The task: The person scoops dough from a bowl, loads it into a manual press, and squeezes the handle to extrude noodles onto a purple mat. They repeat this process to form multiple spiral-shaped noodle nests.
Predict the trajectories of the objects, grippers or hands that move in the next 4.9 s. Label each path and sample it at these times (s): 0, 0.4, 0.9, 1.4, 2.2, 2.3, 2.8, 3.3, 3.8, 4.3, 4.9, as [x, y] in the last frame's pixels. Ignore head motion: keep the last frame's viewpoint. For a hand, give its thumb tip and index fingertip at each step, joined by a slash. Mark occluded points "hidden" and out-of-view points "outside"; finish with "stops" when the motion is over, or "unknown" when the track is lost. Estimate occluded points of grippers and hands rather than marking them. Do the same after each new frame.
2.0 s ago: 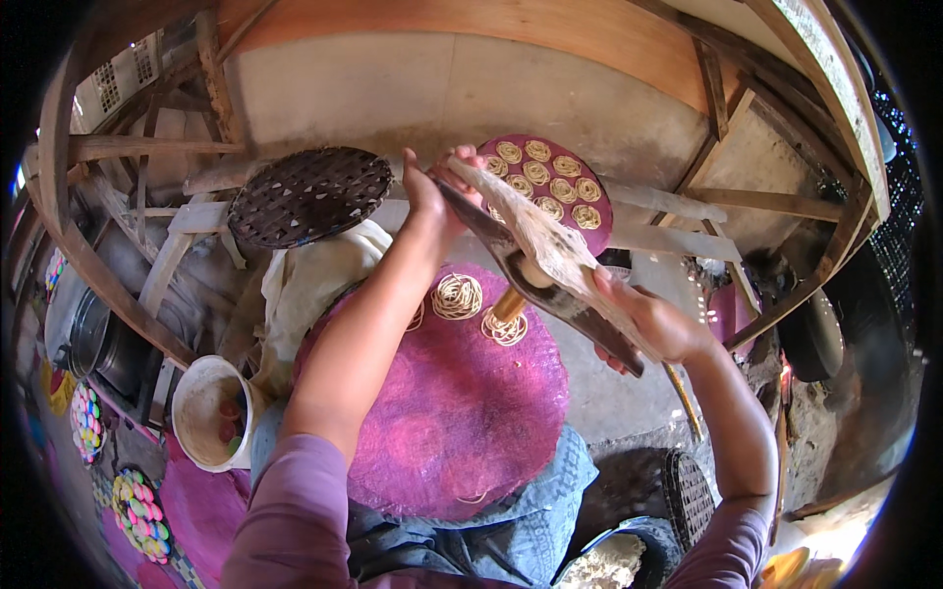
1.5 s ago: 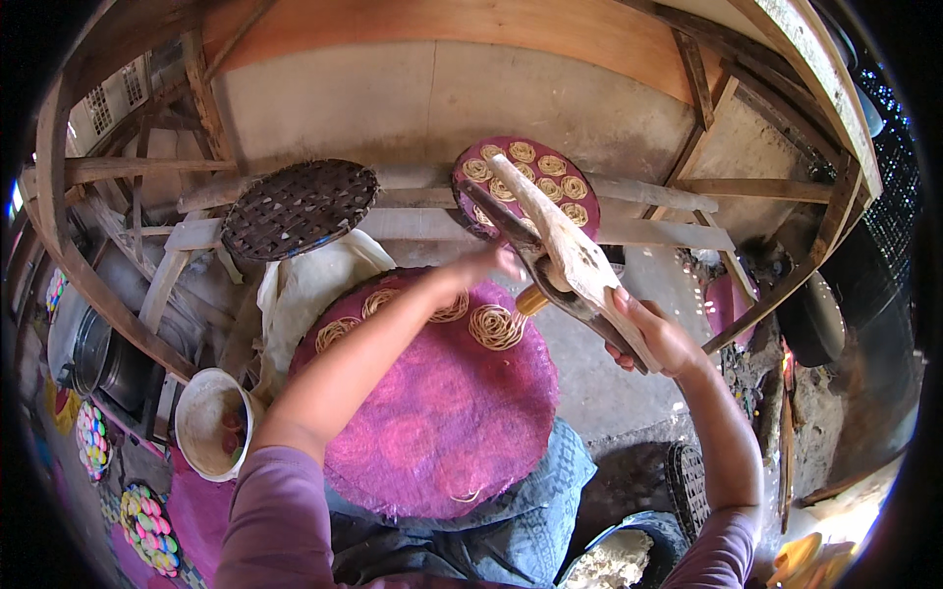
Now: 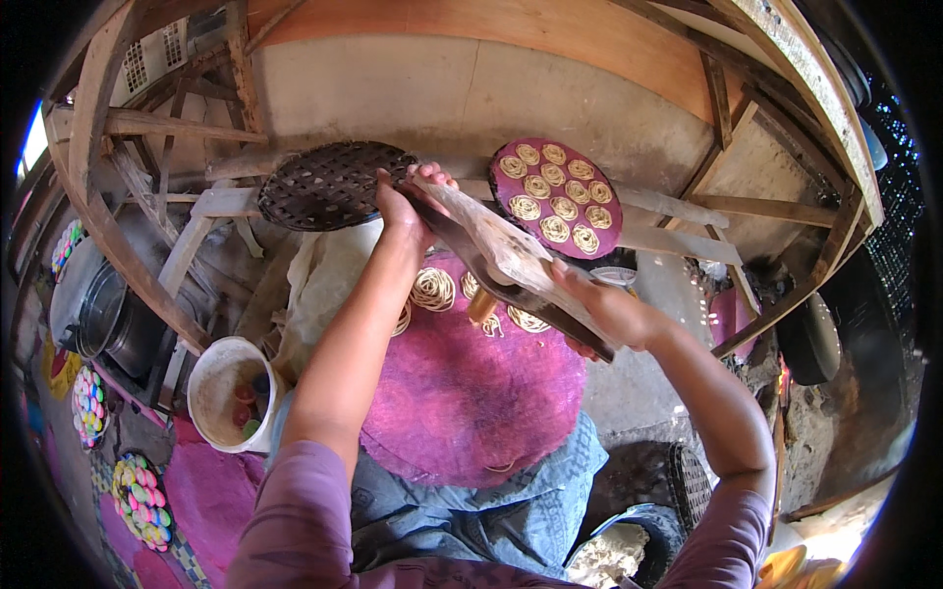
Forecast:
pale wooden press plunger: [513, 253] [517, 265] [554, 271] [571, 260] [449, 264] [445, 266] [467, 279] [491, 281] [491, 278] [527, 264] [431, 555]
dark press body with brass barrel: [495, 283] [500, 294] [533, 292] [545, 280] [440, 296] [433, 298] [457, 311] [467, 309] [467, 301] [497, 277] [395, 533]
left hand: [382, 174]/[415, 176] [385, 173]/[413, 182] [496, 234]/[502, 249] [511, 277]/[503, 285] [331, 195]/[359, 201] [324, 193]/[352, 202] [341, 199]/[364, 211] [440, 266]/[454, 291] [452, 285]/[451, 278] [443, 316]/[441, 288] [473, 562]/[490, 537]
right hand: [564, 259]/[561, 322] [570, 274]/[574, 338] [604, 293]/[583, 333] [612, 289]/[587, 318] [496, 272]/[510, 326] [499, 270]/[510, 324] [519, 283]/[539, 335] [539, 298]/[535, 342] [541, 297]/[530, 324] [571, 293]/[557, 308] [478, 536]/[479, 519]

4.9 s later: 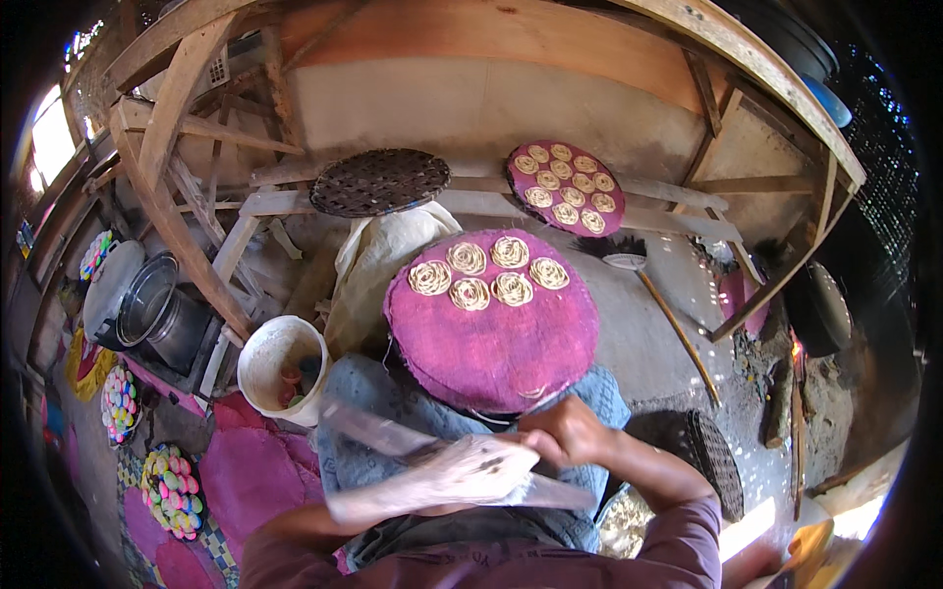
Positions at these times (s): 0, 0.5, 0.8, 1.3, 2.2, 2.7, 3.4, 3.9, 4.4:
pale wooden press plunger: [474, 471] [672, 460] [730, 518] [706, 454] [687, 473] [685, 470] [701, 458] [692, 383] [694, 376]
dark press body with brass barrel: [442, 454] [609, 466] [598, 456] [681, 377] [704, 397] [701, 399] [727, 396] [714, 461] [737, 449]
flat dough spatula: hidden [676, 552] [676, 552] [681, 550] [689, 545] [678, 543] [644, 533] [717, 570] [755, 494]
scoop of pale dough: hidden hidden hidden hidden [704, 512] [688, 515] [660, 510] [718, 529] [756, 472]
left hand: [513, 477]/[526, 459] [610, 493]/[609, 485] [603, 481]/[612, 465] [695, 416]/[701, 403] [715, 424]/[717, 413] [715, 422]/[715, 412] [737, 430]/[751, 401] [720, 451]/[724, 438] [742, 438]/[746, 426]
right hand: [517, 442]/[516, 438] [646, 413]/[656, 378] [791, 459]/[794, 447] [680, 513]/[680, 509] [690, 551]/[694, 548] [678, 550]/[679, 549] [639, 539]/[639, 539] [717, 577]/[701, 584] [750, 522]/[761, 503]

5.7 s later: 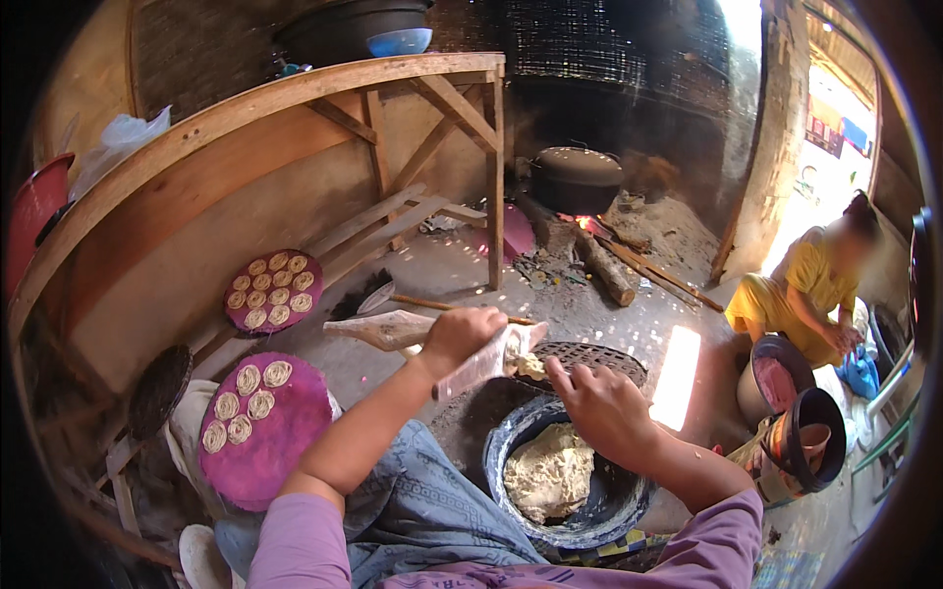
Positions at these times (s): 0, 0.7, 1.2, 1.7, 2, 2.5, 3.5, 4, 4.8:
pale wooden press plunger: [390, 328] [385, 428] [263, 388] [274, 478] [250, 404] [193, 399] [196, 410] [199, 403] [207, 386]
dark press body with brass barrel: [501, 350] [257, 356] [259, 470] [286, 522] [221, 498] [212, 435] [207, 440] [203, 436] [205, 423]
flat dough spatula: [542, 368] [578, 455] stops
left hand: [492, 332]/[488, 323] [268, 353]/[273, 350] [279, 472]/[252, 451] [318, 540]/[313, 512] [100, 443]/[120, 389] [136, 420]/[139, 399] [133, 438]/[155, 414] [194, 465]/[207, 459] [173, 454]/[179, 442]
right hand: [584, 392]/[558, 361] [441, 405]/[384, 451] [283, 446]/[275, 384] [282, 492]/[306, 485] [278, 403]/[308, 496] [203, 387]/[242, 414] [210, 406]/[235, 430] [224, 406]/[236, 431] [234, 390]/[249, 424]

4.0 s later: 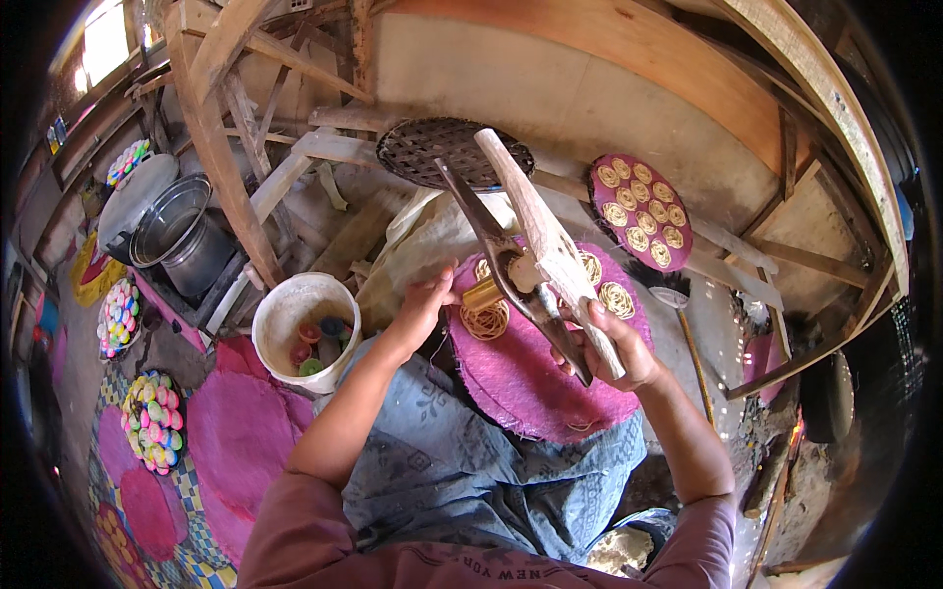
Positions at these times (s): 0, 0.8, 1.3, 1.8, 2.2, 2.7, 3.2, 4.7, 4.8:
pale wooden press plunger: [557, 253] [601, 263] [578, 293] [575, 286] [583, 310] [596, 317] [608, 316] [608, 287] [608, 292]
dark press body with brass barrel: [516, 280] [548, 284] [546, 335] [551, 327] [557, 346] [564, 338] [574, 333] [581, 312] [581, 319]
left hand: [447, 272]/[452, 269] [463, 260]/[469, 244] [435, 182]/[487, 185] [423, 171]/[456, 179] [444, 186]/[475, 201] [534, 310]/[542, 307] [520, 323]/[520, 308] [474, 153]/[511, 171] [475, 160]/[512, 176]
right hand: [598, 304]/[553, 316] [643, 320]/[589, 341] [633, 325]/[593, 355] [637, 320]/[610, 340] [640, 349]/[611, 379] [645, 371]/[605, 377] [651, 372]/[612, 377] [670, 306]/[641, 336] [667, 313]/[640, 351]

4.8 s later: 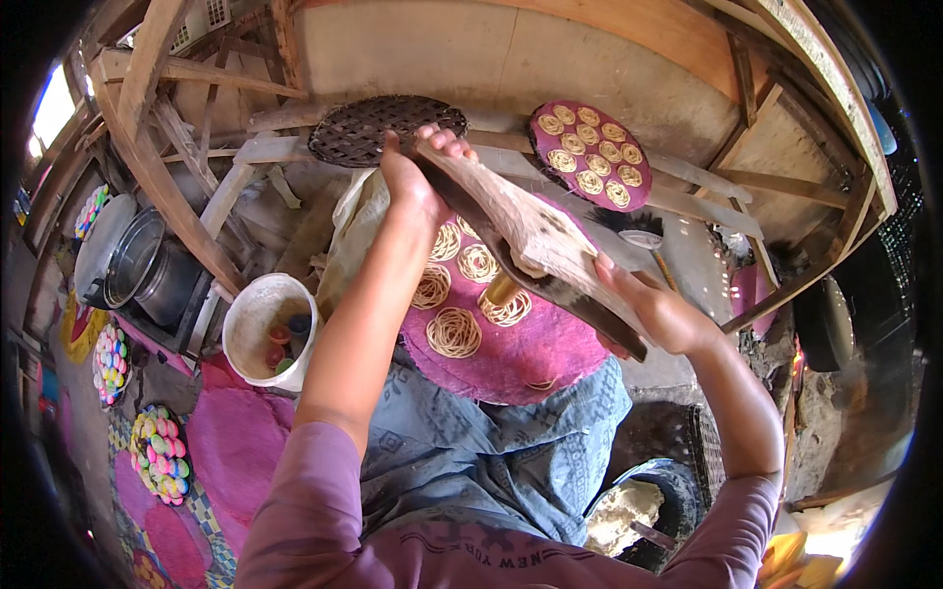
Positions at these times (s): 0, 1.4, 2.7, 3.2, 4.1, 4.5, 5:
pale wooden press plunger: [542, 239] [605, 254] [565, 308] [590, 317] [635, 298] [620, 235] [614, 231]
dark press body with brass barrel: [517, 271] [575, 273] [550, 341] [558, 343] [600, 315] [595, 258] [599, 257]
left hand: [390, 131]/[423, 139] [511, 290]/[505, 250] [413, 187]/[446, 218] [524, 298]/[530, 295] [520, 309]/[535, 265] [477, 111]/[519, 132] [479, 143]/[511, 156]
right hand: [605, 250]/[591, 297] [651, 307]/[619, 330] [632, 330]/[622, 377] [645, 357]/[616, 382] [676, 346]/[642, 366] [668, 251]/[644, 311] [654, 227]/[661, 292]

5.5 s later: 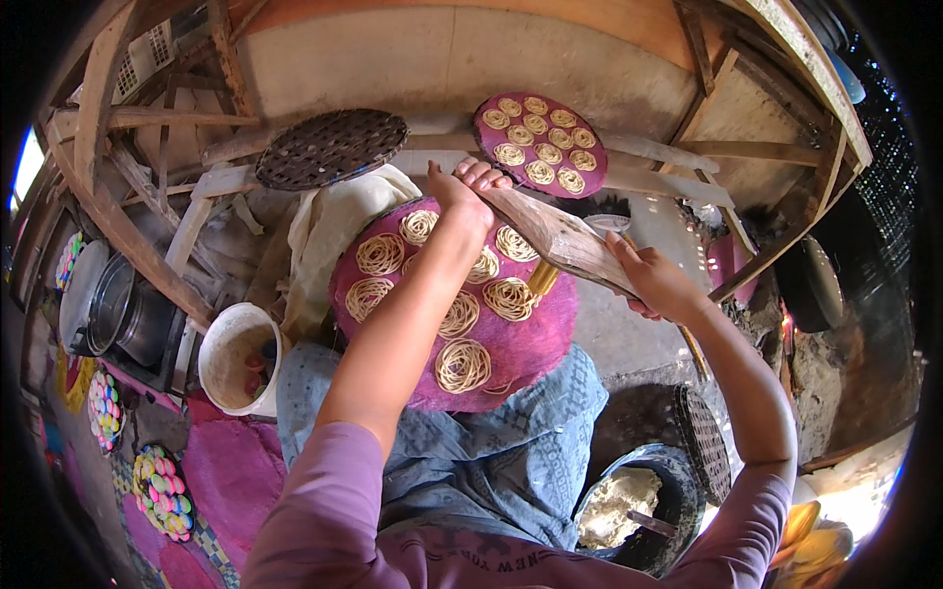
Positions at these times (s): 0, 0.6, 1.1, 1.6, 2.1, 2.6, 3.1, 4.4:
pale wooden press plunger: [563, 239] [588, 226] [587, 221] [626, 274] [600, 311] [618, 306] [472, 331] [558, 341]
dark press body with brass barrel: [551, 265] [569, 248] [566, 241] [599, 289] [577, 341] [601, 314] [440, 374] [217, 425]
round purple mat tray: [454, 303] [454, 303] [454, 303] [460, 298] [453, 283] stops
left hand: [434, 158]/[457, 172] [533, 207]/[541, 245] [520, 227]/[516, 250] [377, 286]/[381, 272] [473, 336]/[474, 313] [518, 345]/[522, 323] [484, 351]/[489, 326] [265, 442]/[274, 382]
right hand: [608, 233]/[622, 292] [640, 233]/[638, 293] [626, 228]/[625, 281] [673, 305]/[636, 333] [607, 358]/[567, 402] [609, 339]/[586, 382] [540, 355]/[502, 413] [702, 179]/[695, 172]

